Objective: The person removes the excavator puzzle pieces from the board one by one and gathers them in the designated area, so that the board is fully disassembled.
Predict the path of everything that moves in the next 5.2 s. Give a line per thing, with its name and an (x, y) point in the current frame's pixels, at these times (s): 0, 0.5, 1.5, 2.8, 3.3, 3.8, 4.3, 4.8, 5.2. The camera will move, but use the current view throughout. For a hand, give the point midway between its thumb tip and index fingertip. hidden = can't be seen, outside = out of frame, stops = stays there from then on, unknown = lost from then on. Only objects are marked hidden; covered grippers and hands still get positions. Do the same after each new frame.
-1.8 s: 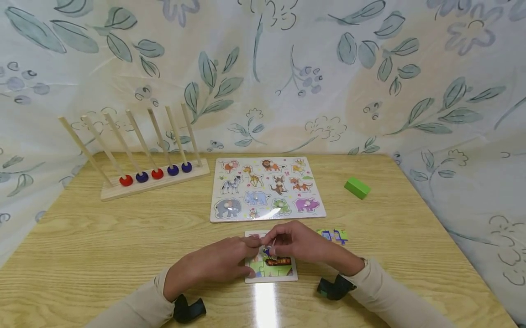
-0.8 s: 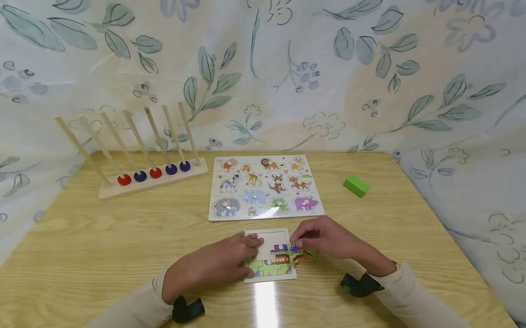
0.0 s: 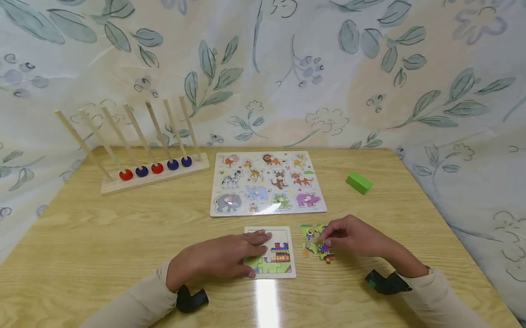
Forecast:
right hand: (326, 243) (330, 241) (317, 236) (282, 241) (282, 240) (282, 239) (281, 239) (278, 249) (282, 249)

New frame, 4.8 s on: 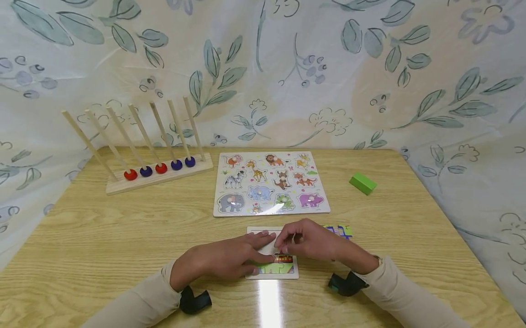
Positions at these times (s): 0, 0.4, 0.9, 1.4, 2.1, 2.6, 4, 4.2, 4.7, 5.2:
jigsaw edge piece with red-purple excavator rear: (282, 249) (284, 249) (299, 243) (318, 239) (341, 239) (347, 247) (348, 248) stops
right hand: (280, 249) (285, 249) (300, 240) (319, 235) (342, 236) (348, 246) (350, 247) (351, 246) (338, 238) (307, 246)

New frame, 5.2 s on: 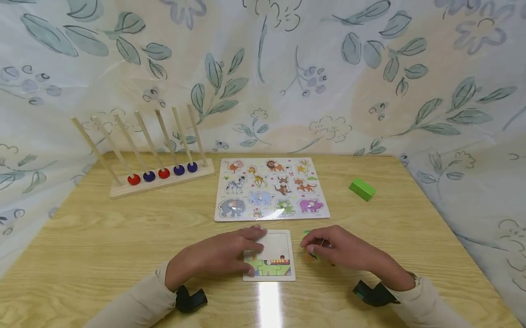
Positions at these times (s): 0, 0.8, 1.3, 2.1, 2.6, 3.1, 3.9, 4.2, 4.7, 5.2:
green jigsaw piece with blue corner and orange tab: (256, 267) (256, 267) (256, 267) (256, 267) (256, 267) (255, 267) (262, 263) (273, 260) (299, 258) (314, 266)
right hand: (306, 250) (271, 253) (267, 253) (261, 258) (262, 262) (261, 259) (265, 254) (275, 251) (301, 251) (315, 259)

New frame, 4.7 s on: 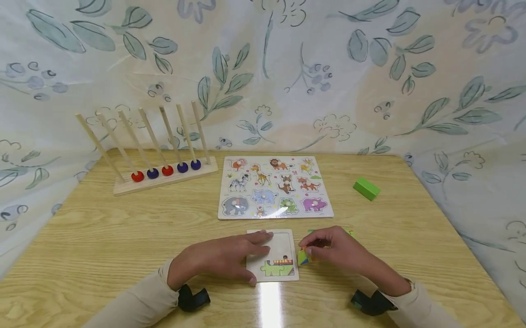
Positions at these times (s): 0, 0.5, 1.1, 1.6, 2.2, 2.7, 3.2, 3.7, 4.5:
green jigsaw piece with blue corner and orange tab: (303, 257) (318, 265) (319, 270) (318, 272) (321, 271) (323, 276) stops
right hand: (305, 250) (319, 258) (322, 266) (320, 268) (323, 265) (324, 263) (312, 262) (288, 259) (280, 257)

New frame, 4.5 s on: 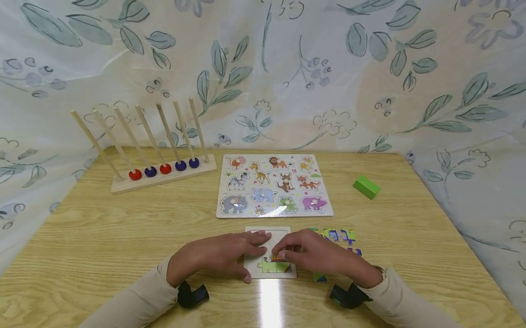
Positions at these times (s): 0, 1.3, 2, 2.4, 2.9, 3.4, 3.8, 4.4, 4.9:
light green jigsaw edge piece with side tabs: (270, 267) (269, 266) (270, 265) (276, 263) (285, 260) (298, 258) (305, 259) (323, 266) (334, 271)
right hand: (278, 257) (272, 262) (273, 258) (278, 255) (289, 253) (300, 252) (308, 254) (327, 259) (337, 266)

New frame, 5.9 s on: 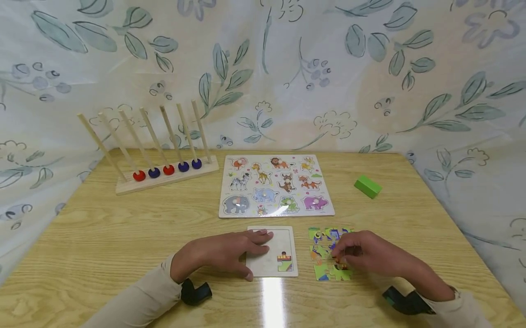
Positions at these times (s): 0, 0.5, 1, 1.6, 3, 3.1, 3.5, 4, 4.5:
green jigsaw corner piece with orange excavator track: (284, 262) (284, 262) (284, 262) (284, 262) (283, 263) (283, 263) (289, 264) (305, 262) (330, 266)
right hand: (340, 261) (309, 259) (292, 260) (291, 257) (285, 261) (285, 262) (289, 258) (307, 258) (331, 259)

